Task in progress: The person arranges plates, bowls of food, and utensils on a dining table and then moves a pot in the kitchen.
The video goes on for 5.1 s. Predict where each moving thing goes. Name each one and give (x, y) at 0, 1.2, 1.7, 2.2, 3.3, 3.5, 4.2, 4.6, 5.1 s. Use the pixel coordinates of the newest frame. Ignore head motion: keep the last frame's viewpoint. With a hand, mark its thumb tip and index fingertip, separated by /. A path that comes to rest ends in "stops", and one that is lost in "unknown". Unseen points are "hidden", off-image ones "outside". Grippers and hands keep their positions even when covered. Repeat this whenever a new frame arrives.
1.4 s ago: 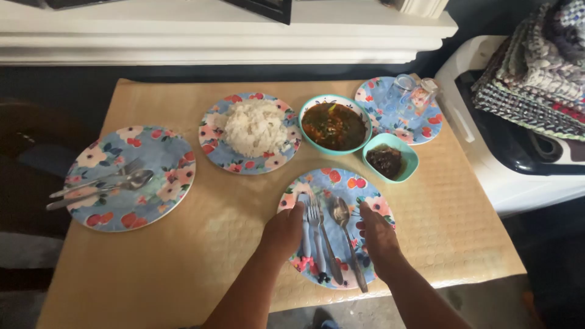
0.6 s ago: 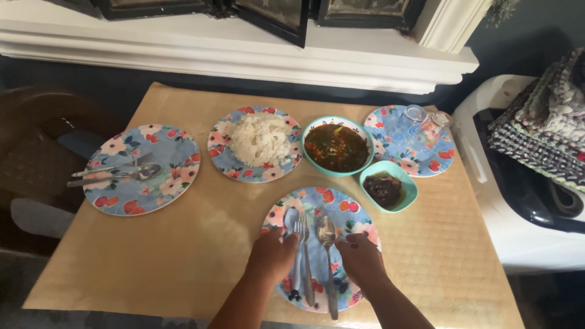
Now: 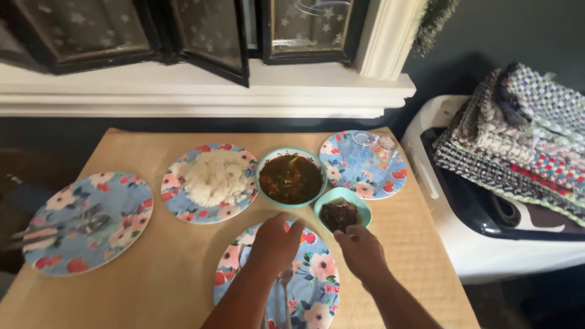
drinking glass with blue print: (361, 147) (361, 147) (361, 147) (357, 148) (350, 154) (350, 154) (332, 138) (311, 127) (279, 126)
drinking glass with orange print: (383, 152) (383, 152) (385, 147) (382, 144) (388, 162) (389, 167) (360, 143) (330, 134) (304, 119)
left hand: (301, 222)/(288, 217) (351, 168)/(338, 158) (362, 160)/(361, 132) (357, 158)/(365, 141) (349, 166)/(342, 157) (354, 165)/(345, 164) (335, 140)/(331, 153) (317, 139)/(316, 137) (285, 144)/(276, 130)
right hand: (337, 233)/(348, 231) (373, 177)/(386, 177) (378, 159)/(399, 147) (371, 158)/(383, 141) (382, 174)/(406, 164) (383, 171)/(389, 181) (363, 147)/(354, 152) (328, 152)/(331, 141) (294, 144)/(306, 128)

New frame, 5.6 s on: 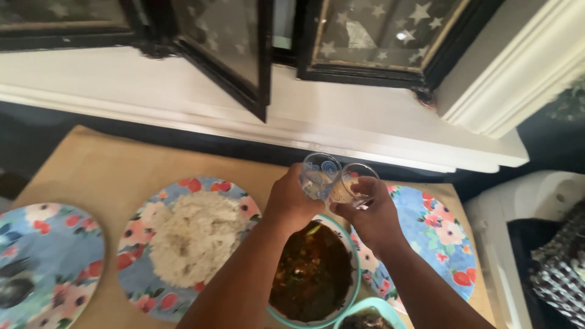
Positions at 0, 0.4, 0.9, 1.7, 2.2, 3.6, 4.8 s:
blue floral plate: (413, 249) (413, 249) (413, 249) (413, 249) (413, 249) (423, 229) outside
drinking glass with blue print: (319, 177) (325, 181) (318, 187) (311, 192) stops
drinking glass with orange print: (354, 186) (360, 195) (351, 199) (342, 201) stops
left hand: (322, 203)/(309, 171) (332, 203)/(318, 176) (335, 210)/(306, 169) (339, 197)/(307, 140) (421, 220)/(408, 193) (390, 230)/(360, 215) outside/(424, 303)
right hand: (335, 206)/(359, 183) (340, 210)/(360, 193) (332, 220)/(360, 191) (371, 234)/(399, 210) (420, 252)/(446, 236) (486, 225)/(482, 226) outside

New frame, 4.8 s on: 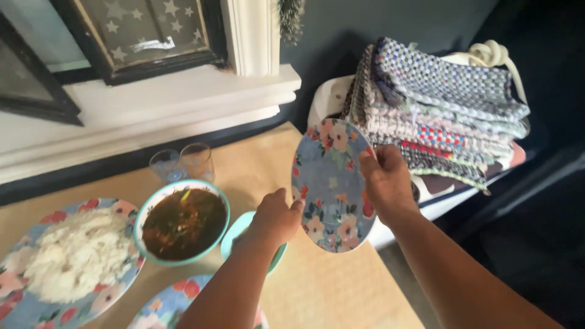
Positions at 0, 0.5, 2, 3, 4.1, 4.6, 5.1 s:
blue floral plate: (187, 311) (187, 311) (187, 311) outside outside stops
blue floral plate: (335, 186) (359, 251) (359, 286) stops
small square teal bowl of dark food: (247, 240) (247, 240) (247, 240) (247, 240) (247, 240) (247, 240) (262, 220)
left hand: (301, 201)/(285, 196) (322, 244)/(309, 227) outside/(246, 310) outside (135, 321)/(123, 310) (191, 258)/(181, 255) (180, 248)/(186, 253)
right hand: (365, 153)/(366, 161) (403, 221)/(402, 228) (344, 313)/(349, 303) outside (253, 281)/(257, 279) (283, 250)/(278, 253) (286, 232)/(282, 233)

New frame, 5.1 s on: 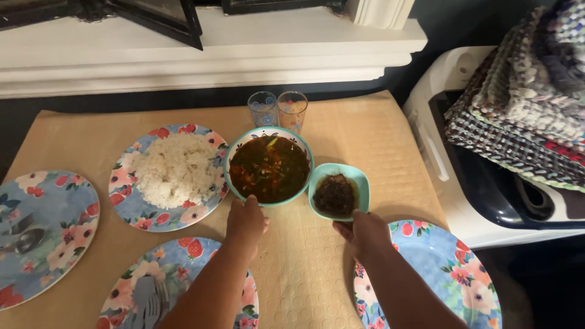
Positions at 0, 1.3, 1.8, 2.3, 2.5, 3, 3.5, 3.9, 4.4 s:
small square teal bowl of dark food: (338, 192) (344, 168) stops
light blue plastic spoon: (144, 302) (144, 302) (144, 302) (144, 302) (144, 302) (144, 302) (145, 318) (155, 313) (158, 311)
light blue plastic fork: (152, 313) (152, 313) (152, 313) (152, 313) (152, 313) (152, 313) (152, 313) (171, 325) (162, 327)
left hand: (253, 196)/(255, 202) (233, 216)/(233, 210) (200, 251)/(190, 238) (163, 307)/(157, 286) outside/(145, 317) outside/(146, 320) outside outside outside
right hand: (356, 211)/(350, 211) (339, 210)/(332, 217) (301, 261)/(299, 264) (241, 312)/(243, 314) (223, 325)/(228, 323) outside outside outside outside

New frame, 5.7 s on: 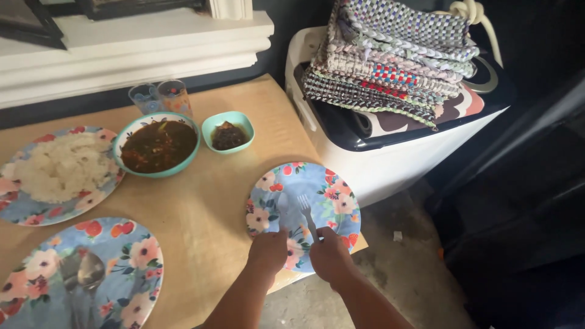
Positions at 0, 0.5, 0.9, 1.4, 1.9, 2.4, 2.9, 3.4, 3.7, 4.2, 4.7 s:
blue floral plate: (80, 281) (80, 281) (80, 281) (80, 281) (80, 281) (80, 281) (80, 281) (100, 286) (112, 255) stops
blue floral plate: (303, 216) (303, 216) (305, 217) (295, 217) (269, 209) stops
light blue plastic spoon: (283, 218) (289, 218) (267, 210) stops
light blue plastic fork: (309, 219) (305, 218) (277, 206) stops
left hand: (285, 230)/(291, 246) (287, 235)/(283, 238) (265, 226)/(251, 214) (251, 242)/(243, 218) (235, 242)/(225, 223) (174, 249)/(159, 232) (30, 325)/outside (33, 304)/(7, 308) (21, 308)/outside outside outside
right hand: (317, 245)/(315, 235) (316, 235)/(316, 233) (330, 233)/(347, 215) (333, 234)/(337, 217) (309, 224)/(316, 208) (239, 215)/(247, 197) (167, 280)/(180, 263) (156, 278)/(174, 261) (135, 276)/(160, 246) (36, 292)/(62, 254) outside/(13, 237)

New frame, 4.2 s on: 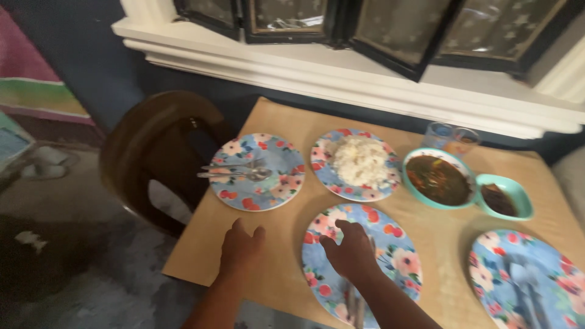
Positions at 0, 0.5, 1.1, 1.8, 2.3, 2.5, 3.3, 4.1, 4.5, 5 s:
blue floral plate: (257, 172) (257, 177) (265, 186) (261, 168) stops
left hand: (262, 228)/(238, 220) (237, 196)/(229, 211) (225, 172)/(227, 195) (220, 143)/(213, 156) (233, 113)/(216, 116) (238, 103)/(225, 105) (273, 109)/(270, 108) (284, 121)/(290, 120) (296, 157)/(306, 154) (257, 142)/(277, 143)
right hand: (324, 239)/(340, 221) (299, 205)/(311, 190) (298, 201)/(308, 199) (296, 182)/(310, 180) (273, 130)/(293, 130) (271, 118)/(293, 120) (302, 130)/(325, 138) (285, 138)/(313, 158) (290, 169)/(316, 193) (241, 170)/(271, 201)

